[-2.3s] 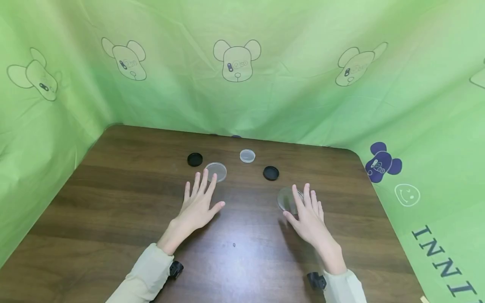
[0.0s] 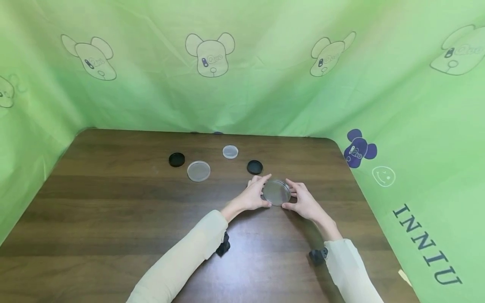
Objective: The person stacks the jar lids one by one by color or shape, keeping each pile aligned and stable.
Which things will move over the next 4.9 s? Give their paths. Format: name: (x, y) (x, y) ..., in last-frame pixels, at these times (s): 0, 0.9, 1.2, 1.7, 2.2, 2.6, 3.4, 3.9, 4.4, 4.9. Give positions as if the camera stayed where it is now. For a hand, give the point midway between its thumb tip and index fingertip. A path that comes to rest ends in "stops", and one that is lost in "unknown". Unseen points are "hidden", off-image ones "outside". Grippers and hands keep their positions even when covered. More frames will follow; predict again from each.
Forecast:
large clear lid: (277, 192) (275, 196) (269, 196) (253, 194) (237, 190) (230, 188) (228, 186) stops
left hand: (284, 189) (282, 195) (276, 194) (260, 192) (244, 188) (237, 186) (235, 184) stops
right hand: (297, 192) (294, 196) (288, 195) (273, 192) (256, 188) (249, 185) stops

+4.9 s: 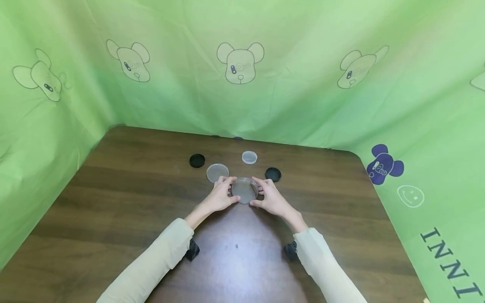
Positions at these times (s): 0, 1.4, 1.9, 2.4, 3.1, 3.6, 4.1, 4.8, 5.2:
medium translucent lid: (217, 173) (217, 173) (217, 173) (217, 173) (217, 173) (217, 172) (219, 170) (232, 175) (238, 178)
left hand: (251, 188) (223, 177) (222, 176) (224, 174) (225, 173) (225, 172) (227, 171) (240, 176) (247, 178)
right hand: (264, 190) (252, 175) (246, 163) (242, 163) (235, 170) (233, 170) (236, 170) (249, 176) (256, 178)

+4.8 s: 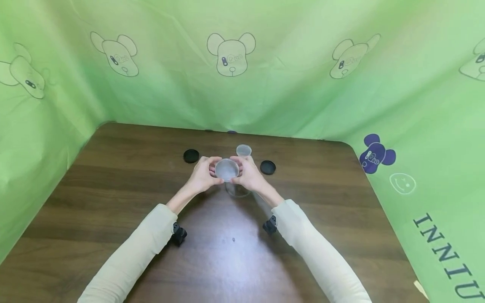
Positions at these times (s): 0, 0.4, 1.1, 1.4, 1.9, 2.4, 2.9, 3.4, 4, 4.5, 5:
medium translucent lid: (227, 170) (233, 173) (239, 181) stops
left hand: (235, 171) (242, 173) (248, 180) (248, 181) (248, 182) (248, 182) (248, 182) (248, 183) (246, 177) (239, 169) (241, 159)
right hand: (244, 170) (250, 173) (257, 180) (257, 181) (256, 182) (256, 182) (256, 183) (256, 183) (259, 176) (263, 172) (263, 157)

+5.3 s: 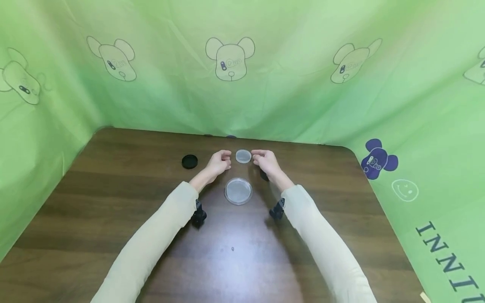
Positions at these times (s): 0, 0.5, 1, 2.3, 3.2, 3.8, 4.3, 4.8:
small translucent lid: (243, 156) (243, 156) (242, 156) (242, 156) (241, 163) (240, 173) (240, 183) (239, 186)
left hand: (243, 158) (247, 153) (249, 155) (253, 157) (251, 164) (251, 173) (251, 184) (249, 186)
right hand: (266, 153) (262, 151) (259, 153) (256, 157) (256, 164) (256, 173) (256, 183) (255, 186)

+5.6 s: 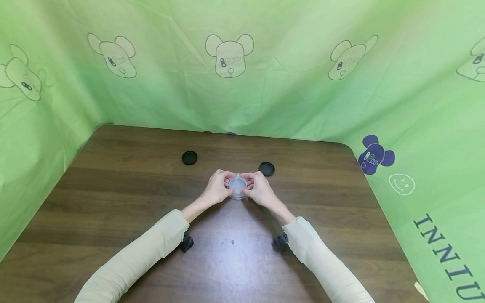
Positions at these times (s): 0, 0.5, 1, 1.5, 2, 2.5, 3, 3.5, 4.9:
left hand: (248, 184) (249, 184) (248, 184) (248, 184) (246, 180) (245, 173) (264, 166) (277, 163) (278, 169)
right hand: (254, 184) (254, 184) (253, 185) (253, 183) (255, 180) (263, 174) (283, 167) (287, 167) (282, 169)

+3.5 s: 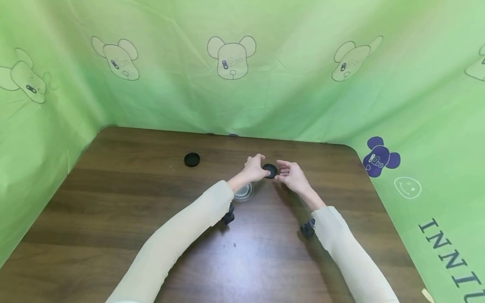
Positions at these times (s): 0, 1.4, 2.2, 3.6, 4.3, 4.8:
black lid: (271, 171) (270, 171) (261, 165) (242, 158) stops
left hand: (280, 165) (281, 171) (271, 165) (251, 158) stops
right hand: (290, 169) (285, 171) (278, 165) (258, 157) stops

